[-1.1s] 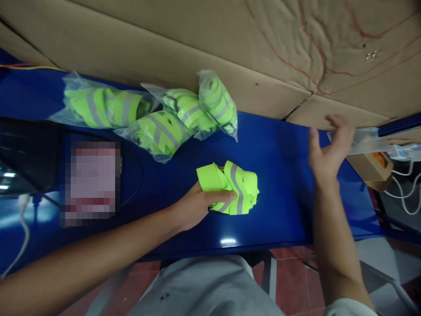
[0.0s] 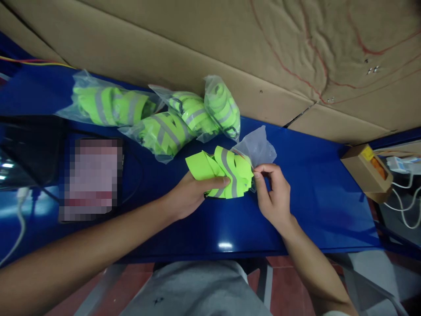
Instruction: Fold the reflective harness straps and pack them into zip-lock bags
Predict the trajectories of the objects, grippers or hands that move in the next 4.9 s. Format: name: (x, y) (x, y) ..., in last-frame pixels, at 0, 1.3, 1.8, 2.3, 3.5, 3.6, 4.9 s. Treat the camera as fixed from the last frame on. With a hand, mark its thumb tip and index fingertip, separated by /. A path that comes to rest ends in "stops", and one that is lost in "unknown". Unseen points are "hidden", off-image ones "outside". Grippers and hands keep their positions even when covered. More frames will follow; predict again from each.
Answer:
neon yellow reflective harness: (224, 173) (217, 168) (230, 187) (228, 185) (230, 192) (227, 186) (217, 170)
clear zip-lock bag: (257, 149) (255, 166) (258, 172) (257, 163) (263, 161) (265, 161) (260, 153)
left hand: (235, 179)/(233, 161) (230, 179)/(220, 159) (238, 202)/(236, 172) (230, 194)/(238, 172) (230, 198)/(241, 179) (231, 192)/(236, 171) (227, 163)/(222, 158)
right hand: (257, 177)/(255, 174) (233, 189)/(239, 180) (239, 190)/(247, 193) (249, 185)/(248, 183) (244, 190)/(246, 177) (241, 192)/(241, 175) (242, 190)/(240, 185)

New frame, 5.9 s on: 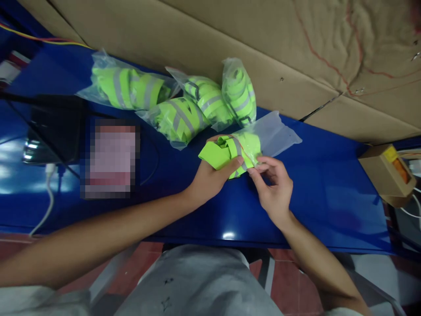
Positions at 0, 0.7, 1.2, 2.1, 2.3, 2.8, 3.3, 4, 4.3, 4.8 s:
neon yellow reflective harness: (232, 153) (229, 152) (234, 151) (253, 153) (259, 158) (297, 171) (280, 177) (258, 170) (256, 170) (254, 171)
clear zip-lock bag: (268, 138) (271, 143) (269, 143) (266, 135) (269, 134) (273, 148) (238, 168) (228, 166) (227, 167) (224, 168)
left hand: (245, 159)/(233, 142) (239, 153)/(228, 141) (242, 148)/(234, 136) (248, 169)/(241, 144) (251, 176)/(245, 152) (247, 185)/(262, 160) (248, 186)/(265, 152) (251, 186)/(254, 146) (247, 191)/(256, 148) (250, 184)/(258, 147)
right hand: (251, 172)/(256, 164) (247, 178)/(243, 172) (231, 185)/(247, 165) (265, 170)/(271, 150) (242, 189)/(257, 159) (286, 174)/(311, 161) (277, 176)/(294, 158) (268, 171)/(268, 166) (261, 174)/(272, 162) (257, 185)/(269, 164)

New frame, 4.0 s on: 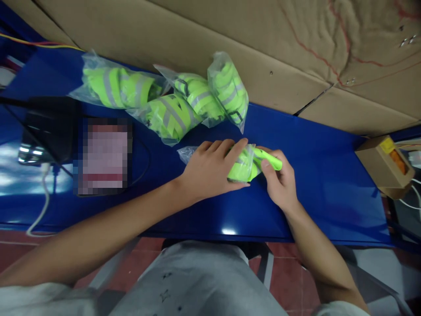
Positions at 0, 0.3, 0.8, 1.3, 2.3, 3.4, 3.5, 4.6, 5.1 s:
neon yellow reflective harness: (250, 164) (247, 164) (246, 164) (240, 167) (247, 175) (222, 206) (220, 205) (221, 189) (217, 195)
clear zip-lock bag: (220, 162) (219, 162) (215, 163) (213, 161) (231, 179) (223, 201) (221, 200) (222, 184) (218, 191)
left hand: (244, 180)/(245, 140) (241, 185)/(247, 141) (243, 178)/(248, 141) (244, 175)/(247, 141) (251, 187)/(268, 139) (259, 180)/(251, 158) (255, 176)/(250, 159) (241, 176)/(238, 167) (240, 168)/(239, 165)
right hand: (258, 164)/(259, 160) (252, 167)/(263, 155) (248, 178)/(259, 157) (247, 174)/(243, 159) (252, 168)/(257, 151) (251, 184)/(248, 184) (249, 189)/(250, 197) (254, 175)/(253, 171) (247, 180)/(252, 179)

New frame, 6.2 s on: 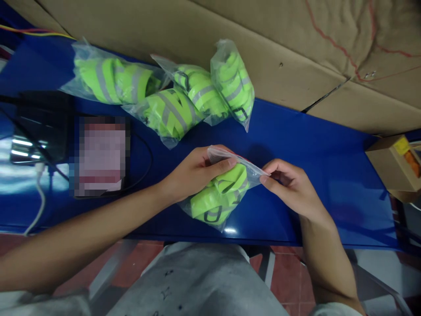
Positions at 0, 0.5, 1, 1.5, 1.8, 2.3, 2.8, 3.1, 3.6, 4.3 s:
neon yellow reflective harness: (220, 194) (221, 201) (221, 199) (220, 204) (220, 203) (219, 210) (219, 213) (216, 218) (216, 218) (220, 204)
clear zip-lock bag: (221, 189) (222, 195) (222, 195) (221, 200) (221, 199) (221, 206) (220, 210) (217, 215) (217, 216) (221, 201)
left hand: (244, 161)/(241, 164) (245, 169)/(243, 171) (243, 164)/(242, 173) (244, 171)/(243, 177) (242, 166)/(242, 176) (242, 167)/(240, 182) (239, 170)/(243, 181) (240, 182)/(241, 189) (242, 183)/(240, 187) (237, 157)/(229, 171)
right hand: (258, 178)/(261, 180) (253, 179)/(257, 181) (253, 179)/(255, 181) (250, 179)/(254, 185) (249, 179)/(250, 181) (247, 185)/(253, 190) (242, 187)/(249, 192) (239, 194)/(251, 201) (239, 192)/(246, 197) (247, 178)/(247, 181)

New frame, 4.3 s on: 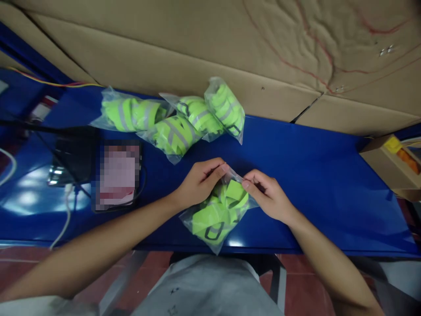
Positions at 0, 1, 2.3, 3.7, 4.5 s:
neon yellow reflective harness: (220, 212) (267, 145) (260, 138) stops
clear zip-lock bag: (220, 208) (269, 144) (262, 135) stops
zip-lock bag packed with a harness: (171, 136) (158, 143) (216, 176) (216, 159) (219, 159)
left hand: (230, 165)/(226, 179) (194, 143)/(186, 111) (229, 188)/(221, 189) unknown
right hand: (242, 184)/(243, 188) (301, 145)/(298, 138) (234, 180)/(228, 181) (223, 190)/(222, 187) (227, 187)/(229, 189)

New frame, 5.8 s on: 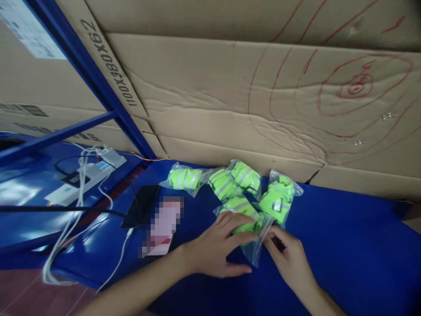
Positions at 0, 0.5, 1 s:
zip-lock bag packed with a harness: (243, 222) (249, 235) (256, 249)
left hand: (249, 262)/(255, 237) (252, 260)/(249, 226) (256, 276)/(254, 243)
right hand: (262, 233)/(264, 242) (256, 242)/(254, 232) (257, 255)/(248, 247)

